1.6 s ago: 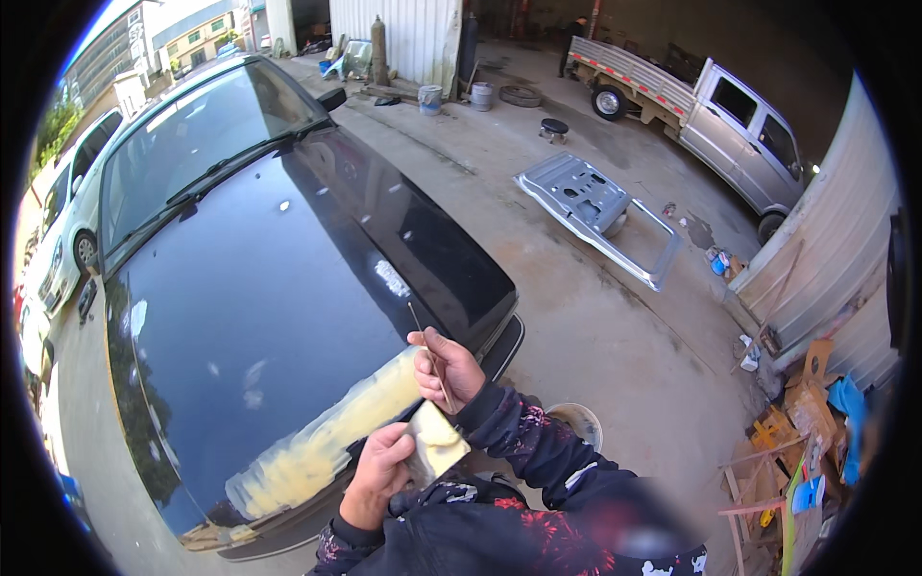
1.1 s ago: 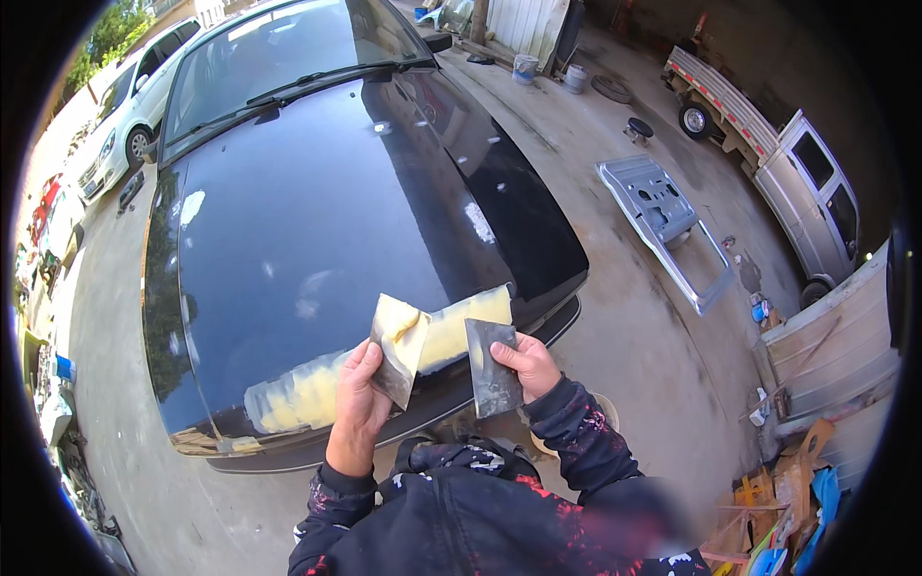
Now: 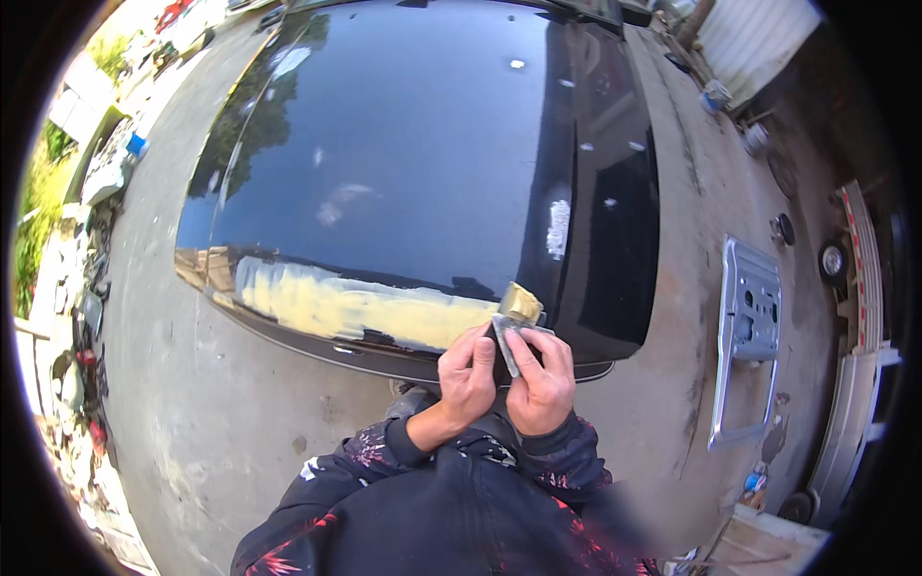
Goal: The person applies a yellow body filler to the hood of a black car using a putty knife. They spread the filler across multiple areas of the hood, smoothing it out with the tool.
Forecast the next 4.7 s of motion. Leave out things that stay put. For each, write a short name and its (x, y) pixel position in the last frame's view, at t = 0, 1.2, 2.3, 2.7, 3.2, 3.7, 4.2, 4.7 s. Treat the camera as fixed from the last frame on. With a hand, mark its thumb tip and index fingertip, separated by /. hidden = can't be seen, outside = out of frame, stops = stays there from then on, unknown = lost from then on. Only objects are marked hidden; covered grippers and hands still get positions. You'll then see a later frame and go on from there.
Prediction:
metal scraper plate with yellow filler lump: (514, 314) (263, 345) (273, 307) (279, 329) (282, 331) (286, 322) (281, 270) (276, 269)
gray metal putty spreader: (517, 343) (349, 221) (322, 260) (361, 223) (381, 189) (374, 212) (317, 241) (352, 204)
left hand: (482, 337)/(491, 320) (241, 354)/(258, 343) (260, 314)/(269, 304) (266, 333)/(274, 324) (269, 335)/(277, 328) (273, 324)/(282, 316) (265, 274)/(277, 264) (260, 279)/(269, 271)
right hand: (524, 369)/(510, 333) (362, 226)/(348, 215) (332, 261)/(317, 251) (360, 234)/(345, 223) (383, 195)/(369, 187) (377, 217)/(362, 205) (330, 256)/(307, 239) (358, 223)/(332, 218)

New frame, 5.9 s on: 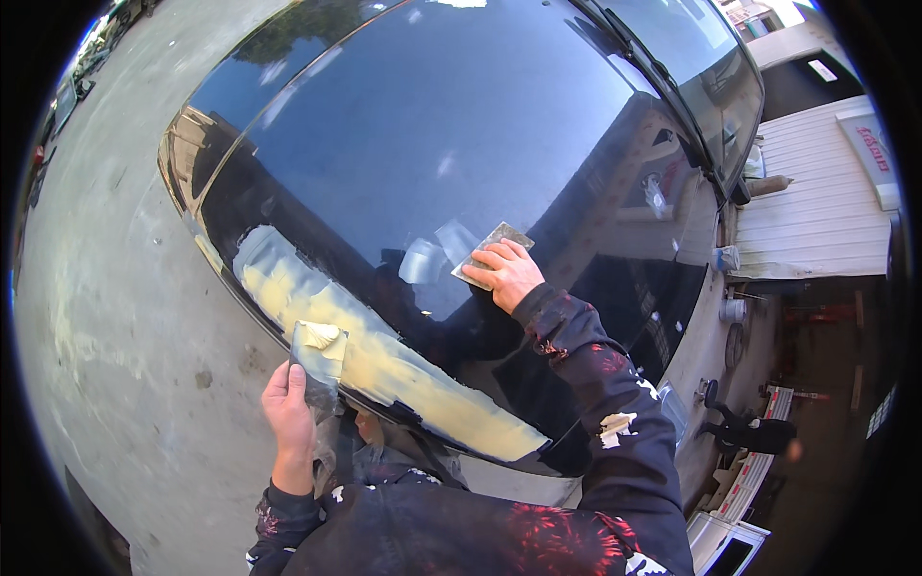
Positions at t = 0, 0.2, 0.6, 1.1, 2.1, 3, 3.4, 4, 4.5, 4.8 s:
metal scraper plate with yellow filler lump: (317, 360) (326, 362) (308, 362) (292, 357) (352, 375) (557, 502) (595, 478) (632, 465) (530, 498) (530, 491)
gray metal putty spreader: (493, 255) (509, 267) (470, 240) (441, 301) (408, 387) (598, 491) (619, 495) (651, 471) (611, 381) (586, 368)
left hand: (295, 364)/(305, 354) (302, 363)/(313, 352) (285, 362)/(296, 352) (268, 355)/(280, 346) (324, 362)/(338, 349) (553, 496)/(559, 489) (595, 473)/(600, 462) (624, 471)/(623, 459) (518, 511)/(517, 497) (517, 502)/(515, 490)
right hand: (488, 277)/(465, 267) (506, 285)/(482, 270) (480, 241)/(470, 222) (436, 303)/(424, 281) (411, 391)/(400, 364) (608, 485)/(606, 472) (630, 489)/(631, 479) (642, 481)/(646, 480) (609, 393)/(596, 392) (584, 383)/(572, 382)

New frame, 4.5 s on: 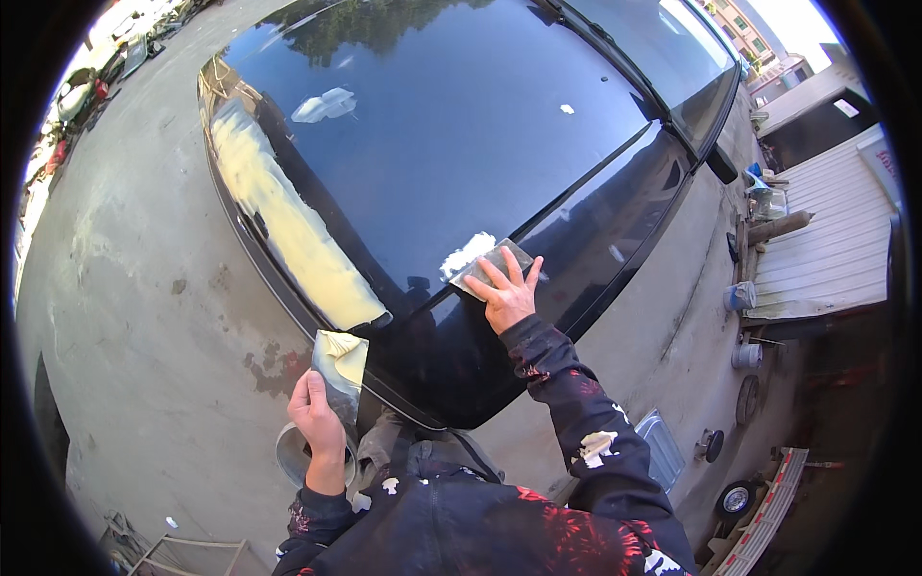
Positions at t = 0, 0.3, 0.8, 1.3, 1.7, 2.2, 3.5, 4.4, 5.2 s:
metal scraper plate with yellow filler lump: (339, 373) (352, 378) (380, 380) (383, 376) (384, 375) (422, 359) (339, 297) (358, 278) (429, 266)
gray metal putty spreader: (491, 271) (470, 263) (484, 249) (503, 244) (479, 247) (494, 301) (446, 312) (434, 314) (435, 273)
left hand: (311, 373)/(323, 364) (326, 378)/(336, 370) (352, 383)/(361, 373) (357, 378)/(367, 370) (358, 378)/(367, 369) (400, 365)/(403, 349) (323, 283)/(335, 282) (344, 265)/(356, 263) (405, 264)/(417, 258)
right hand: (493, 292)/(468, 278) (471, 288)/(449, 273) (488, 273)/(465, 258) (505, 265)/(483, 251) (486, 271)/(462, 257) (502, 318)/(488, 297) (436, 314)/(437, 287) (422, 320)/(427, 287) (430, 294)/(438, 258)

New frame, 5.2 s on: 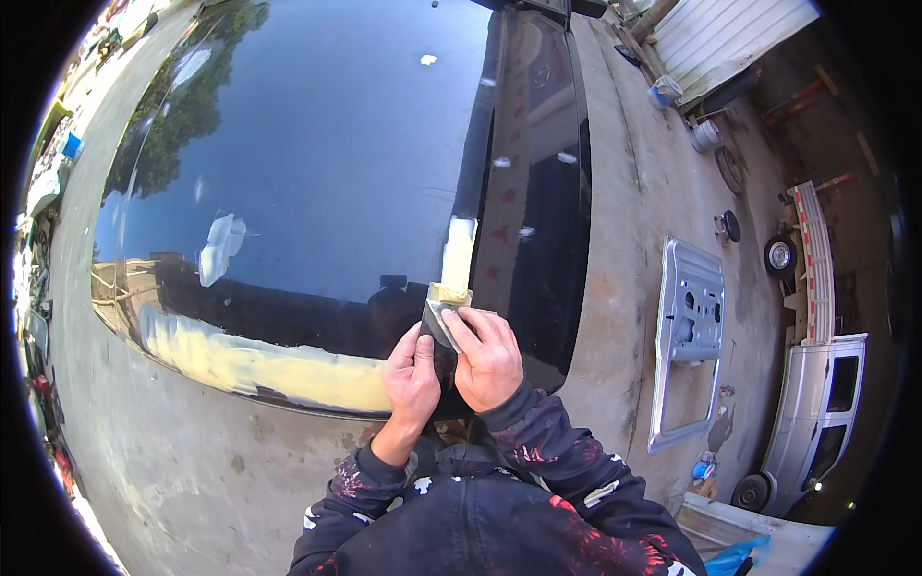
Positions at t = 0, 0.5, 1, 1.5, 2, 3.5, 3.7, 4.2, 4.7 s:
metal scraper plate with yellow filler lump: (442, 317) (352, 335) (376, 353) (373, 366) (379, 367) (441, 372) (420, 366) (452, 408) (465, 397)
gray metal putty spreader: (458, 325) (482, 236) (473, 329) (472, 268) (490, 248) (483, 344) (492, 349) (489, 244) (486, 245)
left hand: (423, 335)/(426, 317) (332, 347)/(336, 332) (354, 361)/(359, 347) (354, 371)/(359, 359) (358, 372)/(364, 359) (413, 374)/(416, 358) (399, 373)/(401, 355) (436, 421)/(432, 405) (449, 409)/(446, 393)
right hand: (468, 344)/(451, 313) (472, 249)/(456, 228) (468, 338)/(449, 314) (462, 281)/(447, 257) (478, 262)/(463, 239) (481, 357)/(461, 334) (503, 350)/(476, 337) (496, 261)/(474, 258) (498, 265)/(476, 259)

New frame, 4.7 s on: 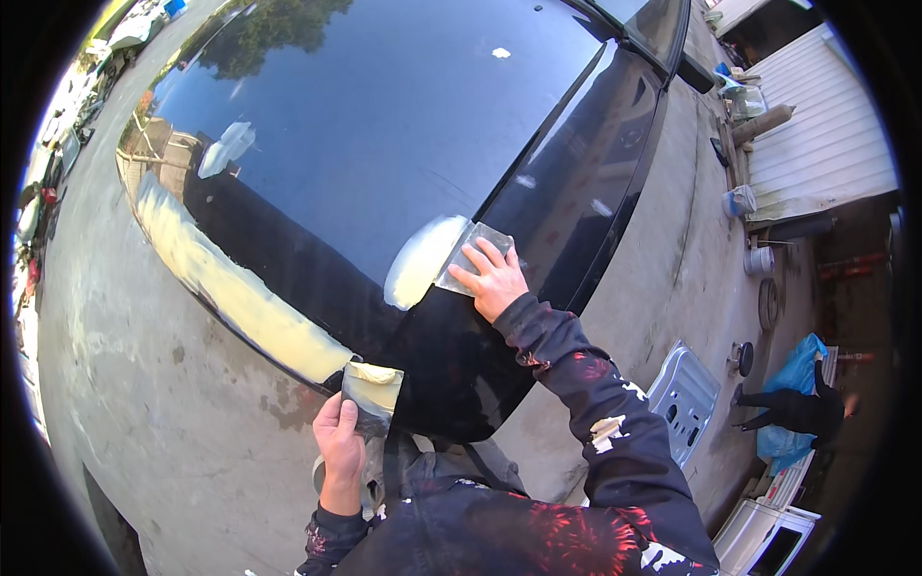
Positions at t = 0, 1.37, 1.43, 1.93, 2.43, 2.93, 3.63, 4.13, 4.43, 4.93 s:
metal scraper plate with yellow filler lump: (370, 397) (370, 394) (369, 395) (384, 402) (391, 412) (397, 422) (386, 414) (536, 405) (638, 413) (662, 365)
gray metal putty spreader: (474, 259) (476, 288) (497, 285) (525, 263) (526, 259) (549, 240) (503, 293) (587, 416) (709, 401) (684, 359)
right hand: (478, 285)/(456, 268) (477, 315)/(454, 294) (499, 310)/(475, 287) (527, 285)/(505, 264) (530, 282)/(509, 258) (551, 250)/(550, 239) (511, 302)/(505, 293) (589, 422)/(576, 403) (713, 410)/(715, 390) (690, 343)/(678, 325)

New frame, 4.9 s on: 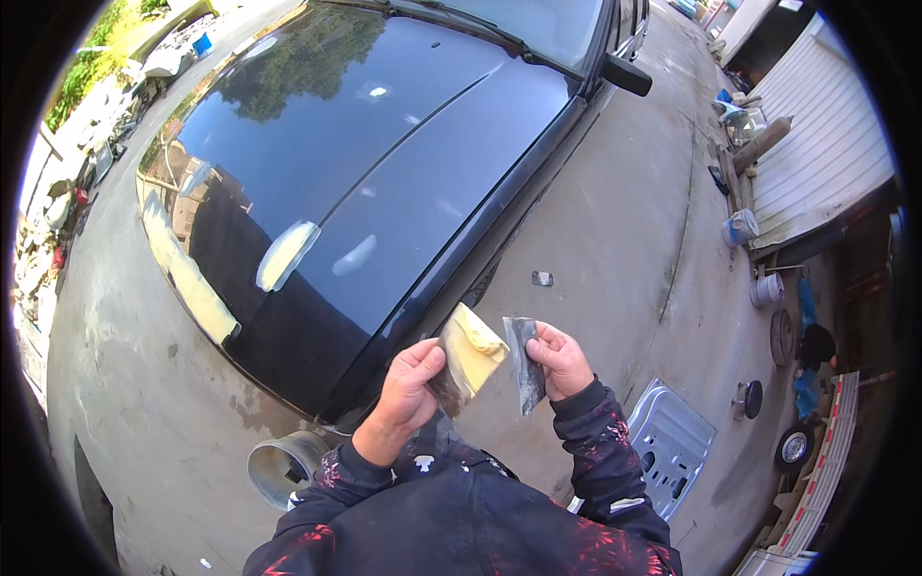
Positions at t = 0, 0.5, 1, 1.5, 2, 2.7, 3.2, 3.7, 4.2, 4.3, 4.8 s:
metal scraper plate with yellow filler lump: (465, 359) (419, 242) (342, 312) (348, 322) (350, 318) (354, 317) (353, 314) (377, 295) (390, 286) stops
gray metal putty spreader: (524, 363) (475, 204) (406, 189) (404, 197) (402, 198) (396, 187) (435, 179) (475, 213) (484, 229) stops
left hand: (438, 350)/(458, 339) (396, 244)/(401, 234) (323, 320)/(329, 311) (329, 334)/(335, 326) (330, 327)/(337, 319) (334, 326)/(341, 316) (332, 323)/(338, 313) (354, 297)/(361, 290) (366, 289)/(374, 284) stops
right hand: (527, 341)/(517, 322) (479, 234)/(450, 214) (411, 205)/(385, 197) (406, 212)/(384, 211) (405, 214)/(382, 212) (399, 201)/(376, 197) (440, 190)/(421, 181) (484, 232)/(456, 219) (493, 252)/(465, 238) (493, 245)/(465, 232) (489, 252)/(461, 238)

